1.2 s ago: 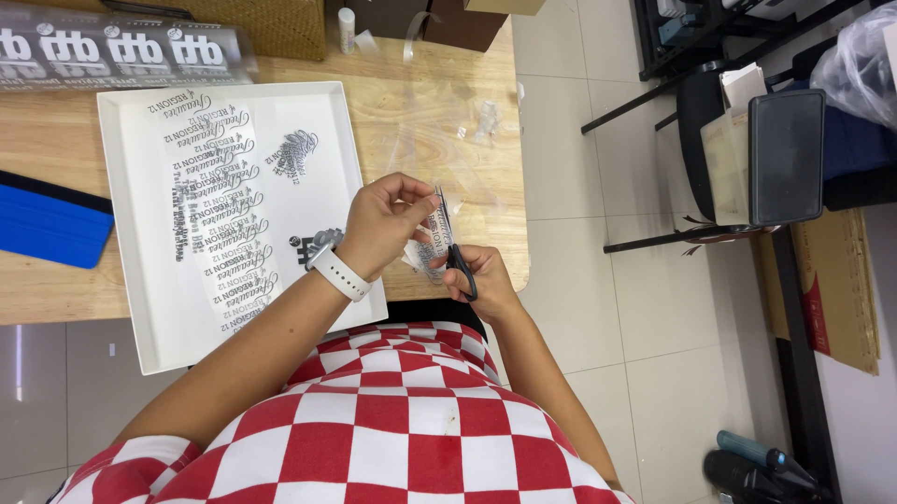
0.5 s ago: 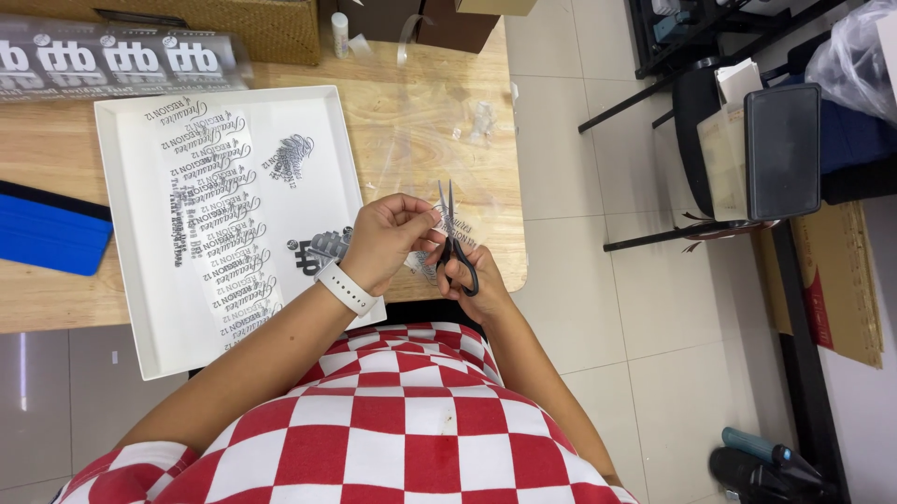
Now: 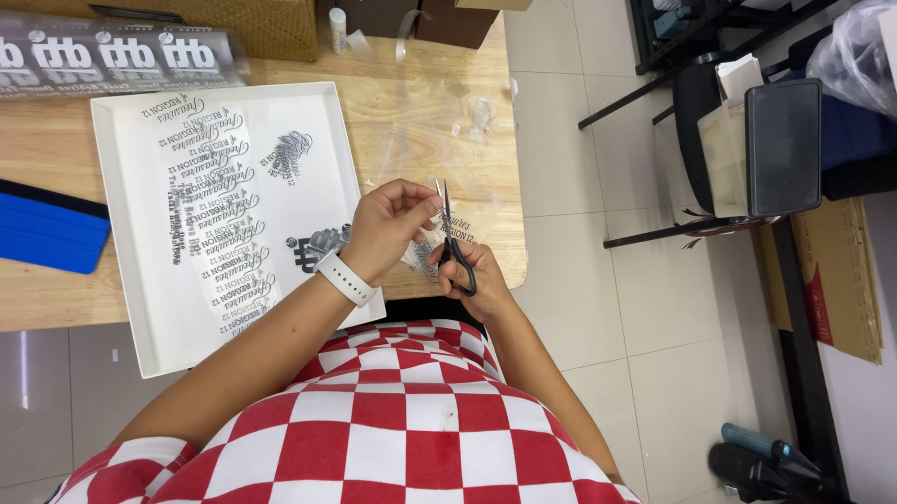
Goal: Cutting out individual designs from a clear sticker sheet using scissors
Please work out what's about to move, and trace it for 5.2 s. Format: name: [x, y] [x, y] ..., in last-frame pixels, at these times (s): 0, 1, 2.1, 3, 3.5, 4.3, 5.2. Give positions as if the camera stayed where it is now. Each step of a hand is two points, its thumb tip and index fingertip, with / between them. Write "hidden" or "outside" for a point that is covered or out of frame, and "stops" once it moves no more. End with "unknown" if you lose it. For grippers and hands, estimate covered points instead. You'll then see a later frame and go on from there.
small clear sticker with black lettering: [453, 223] [453, 192] [457, 197] [457, 194] [468, 198] [424, 213] [449, 223]
left hand: [438, 204]/[434, 198] [441, 208]/[442, 212] [435, 206]/[440, 204] [438, 206]/[443, 205] [442, 210]/[437, 189] [415, 184]/[415, 176] [440, 197]/[437, 189]

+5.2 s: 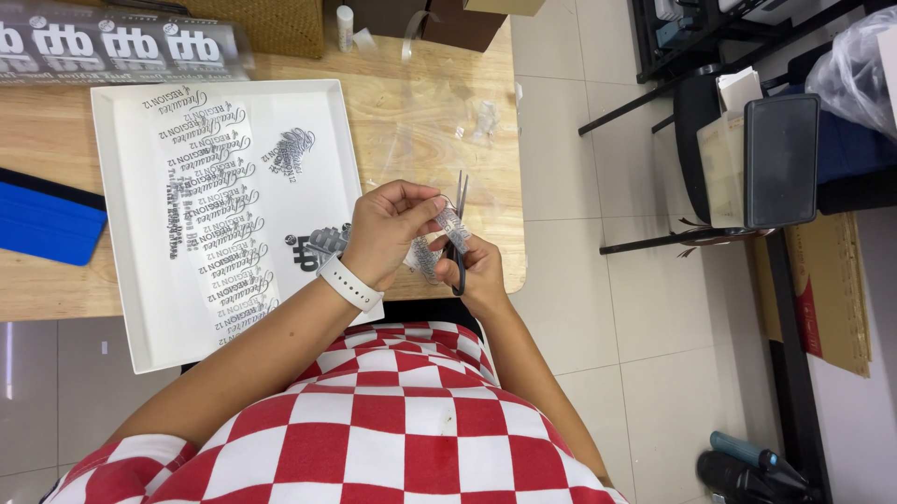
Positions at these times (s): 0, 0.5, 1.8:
right hand: [431, 263]/[432, 248] [434, 283]/[433, 259] [435, 277]/[433, 263]

